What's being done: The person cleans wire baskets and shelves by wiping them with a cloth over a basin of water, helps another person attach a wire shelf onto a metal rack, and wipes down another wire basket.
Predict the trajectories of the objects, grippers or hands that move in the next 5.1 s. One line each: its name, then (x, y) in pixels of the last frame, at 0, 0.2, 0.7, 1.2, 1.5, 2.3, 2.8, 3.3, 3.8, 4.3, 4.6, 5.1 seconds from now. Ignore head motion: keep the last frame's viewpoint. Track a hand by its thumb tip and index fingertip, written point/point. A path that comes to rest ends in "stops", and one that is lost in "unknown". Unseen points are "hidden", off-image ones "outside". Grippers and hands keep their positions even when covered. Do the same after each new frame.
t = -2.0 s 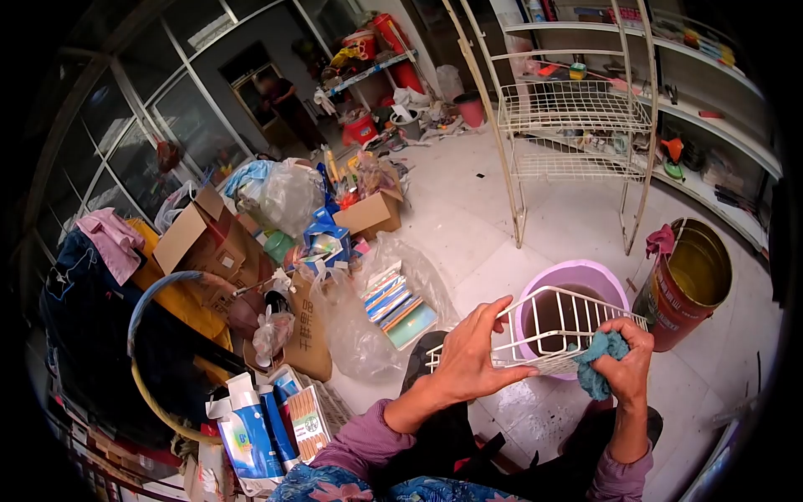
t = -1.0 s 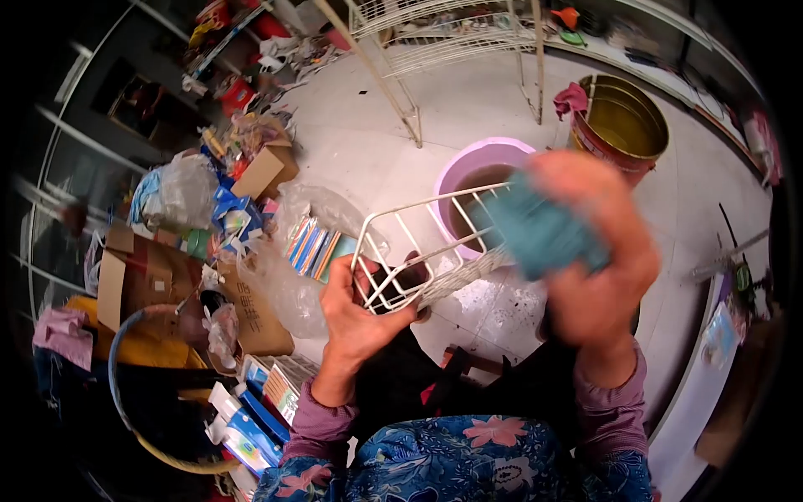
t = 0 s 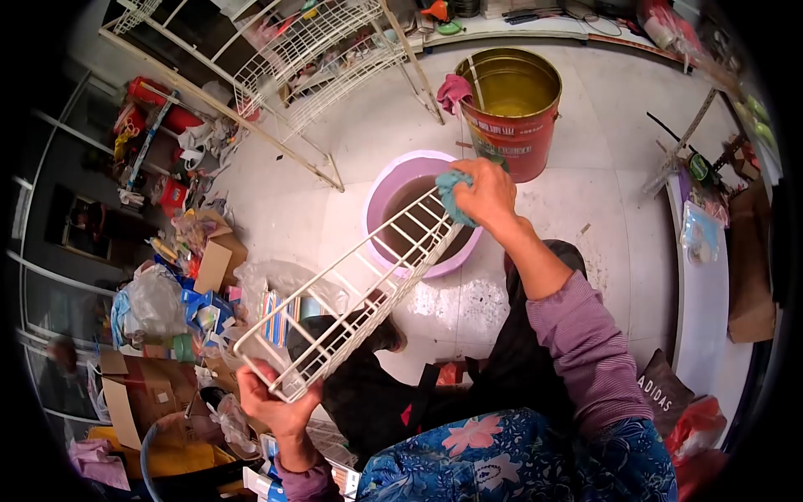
white wire basket: (354, 299) (338, 298) (304, 290) (314, 348) (313, 335) (287, 276) (300, 259) (273, 268) (293, 277) (309, 280) (319, 281) (322, 279)
teal cleaning cloth: (453, 197) (403, 212) (447, 174) (428, 270) (419, 269) (412, 252) (381, 277) (400, 341) (347, 263) (349, 287) (378, 262) (321, 323)
left hand: (314, 376)/(268, 372) (292, 394)/(241, 378) (264, 420)/(212, 408) (273, 428)/(249, 441) (282, 445)/(278, 445) (348, 413)/(291, 343) (324, 355)/(324, 326) (301, 348)/(291, 326) (332, 354)/(321, 331) (335, 364)/(330, 326) (348, 363)/(342, 333) (348, 360)/(340, 334)
right hand: (459, 189)/(451, 172) (416, 222)/(404, 196) (457, 173)/(454, 153) (470, 202)/(421, 223) (453, 219)/(428, 222) (472, 248)/(438, 225) (414, 298)/(406, 248) (400, 344)/(394, 309) (366, 284)/(347, 265) (334, 224)/(333, 219) (371, 185)/(388, 183) (345, 341)/(311, 296)

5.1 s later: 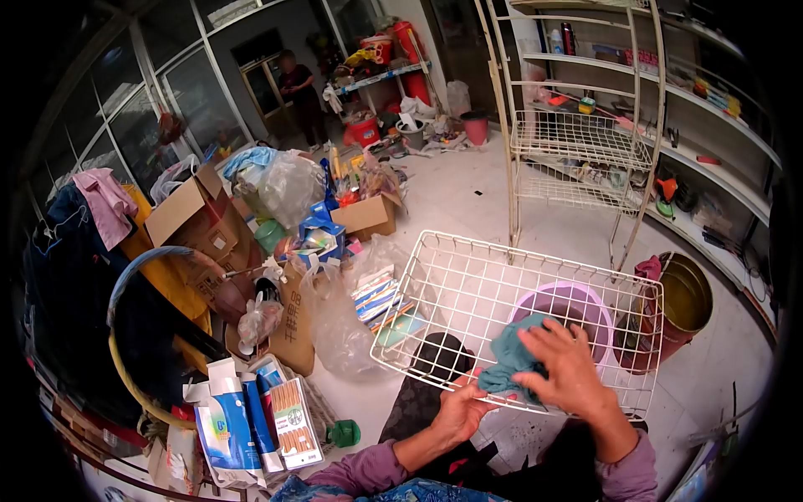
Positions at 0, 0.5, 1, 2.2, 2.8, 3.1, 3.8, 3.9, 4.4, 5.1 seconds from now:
white wire basket: (519, 326) (520, 327) (524, 324) (513, 310) (518, 317) (503, 308) (485, 291) (484, 291) (481, 285) (473, 301)
teal cleaning cloth: (517, 356) (522, 363) (567, 313) (433, 205) (617, 282) (626, 261) (614, 329) (604, 340) (610, 350) (551, 369)
left hand: (482, 393)/(487, 370) (486, 395)/(489, 373) (487, 393)/(490, 367) (484, 389)/(478, 352) (462, 383)/(464, 351) (441, 374)/(440, 343) (420, 353)/(426, 330) (420, 352)/(426, 330) (439, 358)/(436, 338) (451, 364)/(442, 351)
right hand: (521, 381)/(529, 335) (532, 386)/(525, 356) (569, 315)/(577, 297) (454, 213)/(453, 205) (617, 292)/(620, 272) (633, 269)/(638, 246) (623, 334)/(629, 314) (611, 346)/(621, 327) (613, 364)/(633, 344) (565, 374)/(565, 346)

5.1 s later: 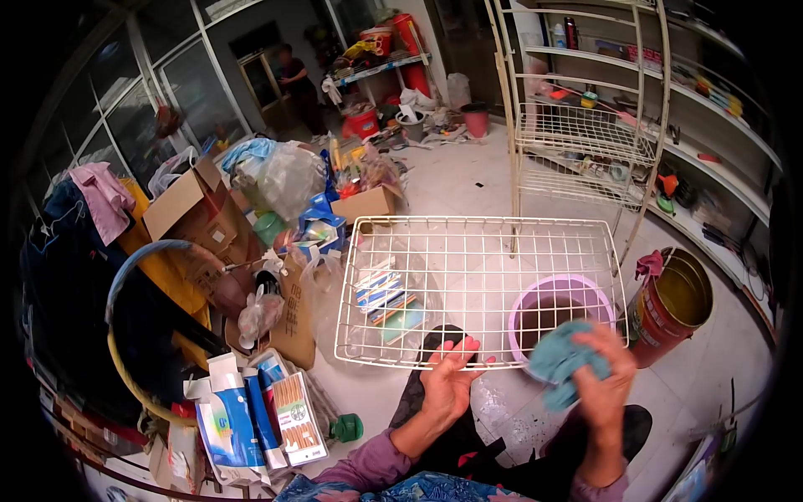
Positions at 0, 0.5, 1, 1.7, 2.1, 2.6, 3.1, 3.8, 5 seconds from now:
white wire basket: (482, 294) (518, 308) (490, 289) (510, 293) (486, 286) (521, 296) (494, 289) (520, 306) (514, 300)
teal cleaning cloth: (563, 361) (506, 376) (578, 358) (443, 360) (582, 359) (418, 346) (543, 362) (430, 333) (454, 345)
left hand: (460, 357)/(450, 344) (486, 384)/(482, 357) (472, 369)/(465, 344) (489, 382)/(481, 352) (469, 367)/(463, 343) (501, 380)/(498, 355) (475, 370)/(471, 345) (498, 387)/(498, 360) (489, 388)/(484, 355)
right hand: (576, 367)/(577, 339) (513, 380)/(502, 366) (579, 365)/(570, 358) (470, 373)/(442, 356) (600, 361)/(586, 354) (458, 361)/(431, 345) (567, 378)/(548, 369) (468, 343)/(446, 331) (487, 366)/(468, 348)

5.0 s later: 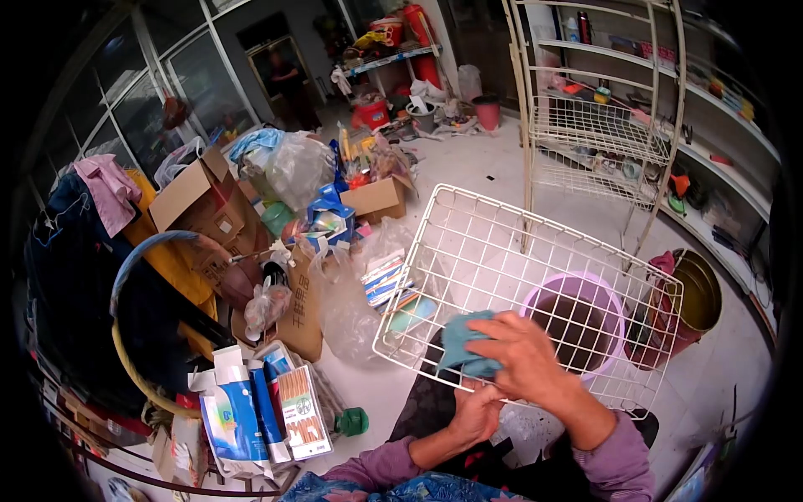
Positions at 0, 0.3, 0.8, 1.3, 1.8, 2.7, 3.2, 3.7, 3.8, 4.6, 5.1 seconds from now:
white wire basket: (529, 299) (507, 291) (518, 297) (521, 304) (523, 297) (522, 296) (528, 302) (538, 304) (551, 309) (587, 255) (580, 258)
teal cleaning cloth: (468, 344) (614, 304) (505, 319) (512, 326) (487, 325) (444, 311) (423, 321) (639, 295) (587, 293) (628, 281) (596, 269)
left hand: (501, 388)/(497, 354) (493, 384)/(487, 351) (499, 394)/(498, 360) (500, 394)/(499, 365) (508, 399)/(504, 359) (509, 394)/(505, 354) (503, 391)/(499, 356) (497, 379)/(502, 343) (506, 376)/(510, 341) (544, 277)/(541, 263) (542, 270)/(537, 262)
right hand: (501, 367)/(483, 348) (621, 313)/(617, 293) (525, 338)/(508, 312) (523, 340)/(531, 307) (500, 335)/(498, 308) (466, 306)/(456, 293) (455, 344)/(440, 333) (634, 301)/(642, 288) (584, 311)/(594, 293) (642, 285)/(648, 274) (606, 272)/(607, 257)

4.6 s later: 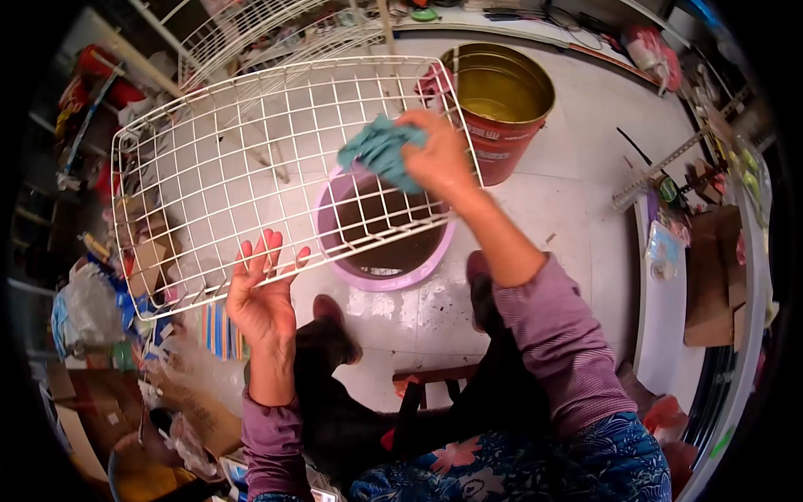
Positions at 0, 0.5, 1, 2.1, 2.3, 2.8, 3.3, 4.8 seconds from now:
white wire basket: (295, 178) (302, 178) (259, 184) (236, 171) (244, 174) (243, 185) (227, 217) (240, 195)
teal cleaning cloth: (383, 152) (314, 189) (456, 91) (413, 149) (399, 148) (385, 164) (219, 197) (381, 154)
left hand: (256, 270)/(250, 242) (260, 246)/(260, 228) (228, 267)/(229, 249) (203, 259)/(209, 239) (212, 246)/(222, 239) (202, 256)/(214, 244) (181, 266)/(195, 248) (197, 269)/(212, 255)
right hand: (408, 142)/(407, 120) (331, 180)/(318, 159) (476, 73)/(467, 66) (413, 145)/(410, 134) (398, 152)/(403, 128) (369, 171)/(385, 145) (239, 216)/(212, 185) (364, 190)/(374, 147)

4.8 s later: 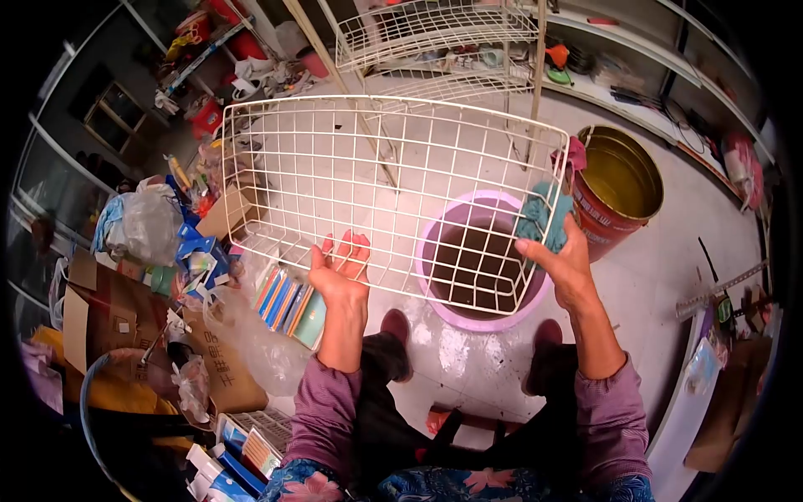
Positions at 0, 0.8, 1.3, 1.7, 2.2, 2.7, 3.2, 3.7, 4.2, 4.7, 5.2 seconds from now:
white wire basket: (395, 198) (380, 229) (345, 331) (311, 323) (323, 316) (299, 297) (320, 308) (316, 287) (326, 300) (348, 294) (335, 292)
teal cleaning cloth: (543, 217) (541, 266) (499, 333) (464, 354) (327, 364) (348, 226) (286, 213) (251, 104) (141, 243) (153, 245) (274, 372)
left hand: (310, 245)/(329, 239) (323, 231)/(347, 231) (296, 229)/(320, 228) (292, 223)/(315, 229) (325, 210)/(349, 215) (358, 196)/(385, 205) (370, 222)/(397, 231) (376, 237)/(405, 245) (372, 245)/(402, 252) (377, 249)/(410, 255) (375, 253)/(411, 258)
right hand: (523, 243)/(536, 208) (519, 293)/(529, 268) (476, 358)/(472, 335) (479, 365)/(466, 350) (357, 402)/(329, 392) (381, 227)/(335, 192) (318, 217)/(285, 203) (266, 116)/(248, 100) (160, 226)/(138, 221) (167, 255)/(182, 235) (306, 411)/(281, 405)

